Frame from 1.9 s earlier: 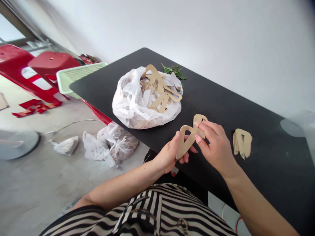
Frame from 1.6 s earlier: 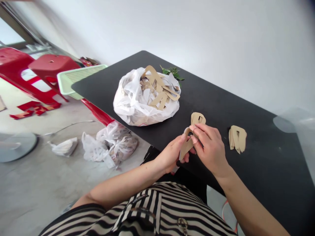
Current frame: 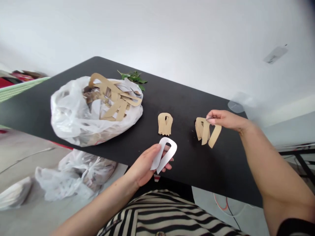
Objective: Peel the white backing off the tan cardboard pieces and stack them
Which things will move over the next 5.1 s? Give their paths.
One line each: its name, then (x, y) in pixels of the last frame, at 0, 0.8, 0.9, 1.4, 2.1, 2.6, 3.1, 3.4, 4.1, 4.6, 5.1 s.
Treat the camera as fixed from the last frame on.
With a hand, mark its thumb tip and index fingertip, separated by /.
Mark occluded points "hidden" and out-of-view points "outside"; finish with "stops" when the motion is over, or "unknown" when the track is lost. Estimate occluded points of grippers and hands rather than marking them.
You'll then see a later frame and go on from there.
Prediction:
tan U-shaped cardboard piece: (212, 132) (204, 128) stops
tan U-shaped cardboard piece: (165, 154) (165, 143) (164, 148) (164, 150) (161, 158) (160, 155) (167, 149) (169, 140) (166, 123) stops
tan U-shaped cardboard piece: hidden hidden hidden hidden hidden (152, 160) (148, 155) (143, 147) (138, 145) (158, 154) (178, 162)
left hand: (162, 144)/(170, 149) (162, 149)/(167, 143) (163, 155)/(166, 146) (151, 158)/(152, 148) (158, 162)/(159, 155) (151, 155)/(155, 154) (147, 147)/(148, 147) (138, 141)/(138, 142) (134, 134)/(138, 137) (156, 140)/(160, 144) (174, 158)/(173, 155)
right hand: (208, 121)/(208, 120) (169, 144)/(170, 141) (169, 145)/(170, 142) (168, 156)/(169, 146) (161, 157)/(163, 154) (161, 157)/(162, 154) (171, 145)/(173, 141) (174, 130)/(175, 129) (169, 113)/(170, 109) (165, 136)/(167, 136) (184, 142)/(183, 141)

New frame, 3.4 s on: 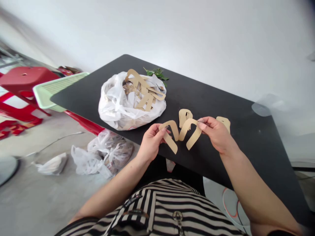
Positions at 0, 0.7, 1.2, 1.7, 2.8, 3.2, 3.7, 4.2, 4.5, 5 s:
tan U-shaped cardboard piece: (191, 132) (185, 119) stops
tan U-shaped cardboard piece: (170, 134) (164, 130) (184, 143) (205, 155) (229, 143) (233, 129) (226, 125) (227, 126) (228, 126) (223, 133)
left hand: (167, 129)/(165, 130) (162, 123)/(164, 127) (180, 130)/(184, 134) (197, 148)/(195, 146) (196, 146)/(198, 143) (195, 144)/(197, 143) (195, 143)/(197, 143) (212, 149)/(214, 146) (217, 142)/(218, 139) (218, 146)/(216, 142)
right hand: (198, 123)/(197, 123) (189, 109)/(190, 106) (190, 127)/(190, 128) (206, 135)/(204, 135) (229, 134)/(226, 133) (231, 123)/(230, 123) (227, 118)/(225, 118) (226, 116)/(221, 115) (226, 118)/(220, 118) (232, 123)/(226, 121)

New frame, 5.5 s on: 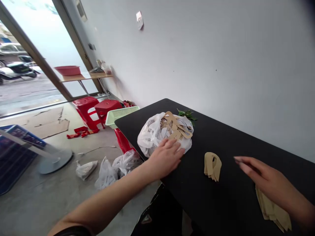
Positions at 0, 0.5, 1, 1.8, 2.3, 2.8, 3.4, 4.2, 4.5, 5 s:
tan U-shaped cardboard piece: hidden hidden hidden (200, 149) (210, 181) (205, 187) (203, 185) (210, 196) (219, 216) (225, 220)
curled tan cardboard piece: hidden hidden hidden (192, 164) (207, 201) (207, 209) (206, 205) (213, 208) (221, 223) (227, 220)
left hand: (181, 161)/(185, 153) (160, 155)/(165, 148) (161, 155)/(166, 147) (172, 152)/(177, 141) (210, 187)/(210, 176) (207, 189)/(210, 180) (202, 180)/(208, 178) (206, 187)/(217, 190) (219, 210)/(227, 204) (219, 203)/(231, 206)

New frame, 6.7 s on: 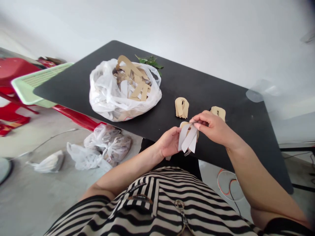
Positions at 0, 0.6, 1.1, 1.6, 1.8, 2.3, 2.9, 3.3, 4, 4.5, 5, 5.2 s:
tan U-shaped cardboard piece: (188, 137) (204, 137) (220, 137) (228, 135) (229, 125) (222, 113) (219, 115) stops
tan U-shaped cardboard piece: hidden (186, 134) (182, 134) (179, 134) (180, 134) (179, 134) (184, 134) (182, 135) (184, 120) (182, 106) stops
tan U-shaped cardboard piece: hidden hidden (194, 133) (189, 134) (189, 135) (187, 136) (194, 135) (194, 138) (177, 134) (175, 133) (184, 139) (188, 141)
curled tan cardboard piece: hidden hidden hidden hidden hidden hidden hidden hidden hidden (175, 133) (185, 140) (190, 143)
left hand: (184, 130)/(195, 131) (185, 129)/(188, 125) (184, 128)/(187, 126) (181, 128)/(184, 126) (182, 128)/(185, 126) (181, 128)/(183, 126) (183, 127)/(187, 126) (176, 128)/(186, 127) (168, 125)/(177, 126) (167, 123)/(176, 124) (176, 128)/(187, 130) (181, 130)/(192, 133)
right hand: (196, 125)/(191, 123) (210, 128)/(208, 121) (223, 128)/(219, 124) (230, 126)/(226, 124) (230, 118)/(226, 115) (222, 107)/(219, 104) (219, 112)/(214, 110) (188, 125)/(186, 121) (191, 109)/(192, 109) (187, 96)/(186, 95) (186, 124)/(184, 124) (193, 127)/(190, 125)

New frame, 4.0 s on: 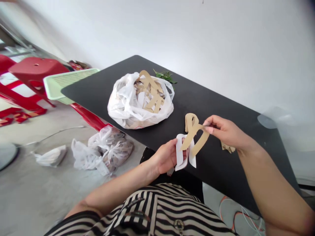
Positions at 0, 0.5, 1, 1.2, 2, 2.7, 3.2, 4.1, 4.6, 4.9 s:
tan U-shaped cardboard piece: (195, 138) (193, 122) stops
tan U-shaped cardboard piece: (185, 151) (184, 148) (193, 158) (197, 160) (234, 157) (230, 137) stops
curled tan cardboard piece: hidden (185, 149) (194, 160) (199, 164) (206, 163) (203, 155) (196, 156) (182, 161) (185, 160) (187, 160)
left hand: (178, 140)/(187, 143) (177, 138)/(186, 140) (186, 144)/(197, 148) (191, 148)/(202, 152) (204, 155)/(208, 153) (199, 147)/(203, 146) (195, 145)/(200, 144) (185, 147)/(187, 145) (188, 148)/(192, 147) (189, 148)/(194, 148)
right hand: (204, 128)/(204, 128) (199, 114)/(198, 112) (197, 143)/(195, 141) (204, 147)/(201, 144) (246, 149)/(239, 138) (239, 127)/(237, 124) (209, 150)/(203, 144) (191, 154)/(187, 146) (196, 154)/(190, 148) (200, 156)/(193, 151)

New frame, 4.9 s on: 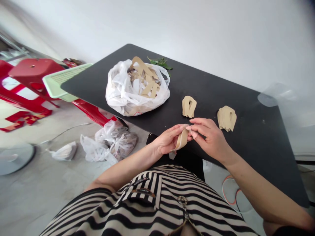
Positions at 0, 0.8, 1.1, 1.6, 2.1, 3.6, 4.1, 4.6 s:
curled tan cardboard piece: (183, 138) (183, 138) (183, 138) (183, 138) (183, 136) (185, 127) (184, 127) (186, 130)
left hand: (184, 127)/(189, 127) (187, 129)/(191, 128) (188, 129)/(190, 128) (188, 129)/(190, 127) (188, 130)/(189, 127) (184, 120)/(181, 116) (187, 120)/(181, 113) (192, 133)/(187, 114)
right hand: (193, 132)/(187, 128) (194, 135)/(189, 129) (194, 134)/(191, 129) (194, 133)/(191, 128) (194, 132)/(192, 127) (189, 136)/(193, 127) (190, 136)/(194, 129) (190, 137)/(193, 130)

